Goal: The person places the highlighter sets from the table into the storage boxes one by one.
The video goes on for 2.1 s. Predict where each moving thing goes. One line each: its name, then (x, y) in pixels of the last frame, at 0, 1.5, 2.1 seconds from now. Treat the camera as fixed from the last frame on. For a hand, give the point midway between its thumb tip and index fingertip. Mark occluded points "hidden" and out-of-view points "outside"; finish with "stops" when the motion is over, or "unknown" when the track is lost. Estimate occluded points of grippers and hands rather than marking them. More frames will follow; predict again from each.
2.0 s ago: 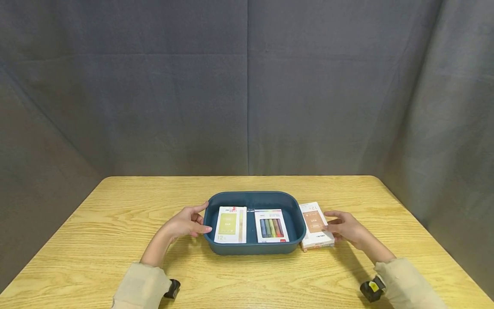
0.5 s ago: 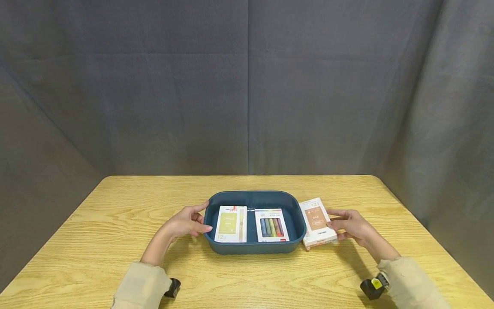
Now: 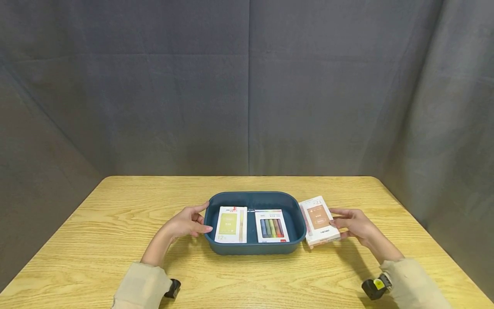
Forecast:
white and orange highlighter box: (320, 221) (322, 208) (311, 205)
right hand: (326, 212) (332, 200) (322, 199)

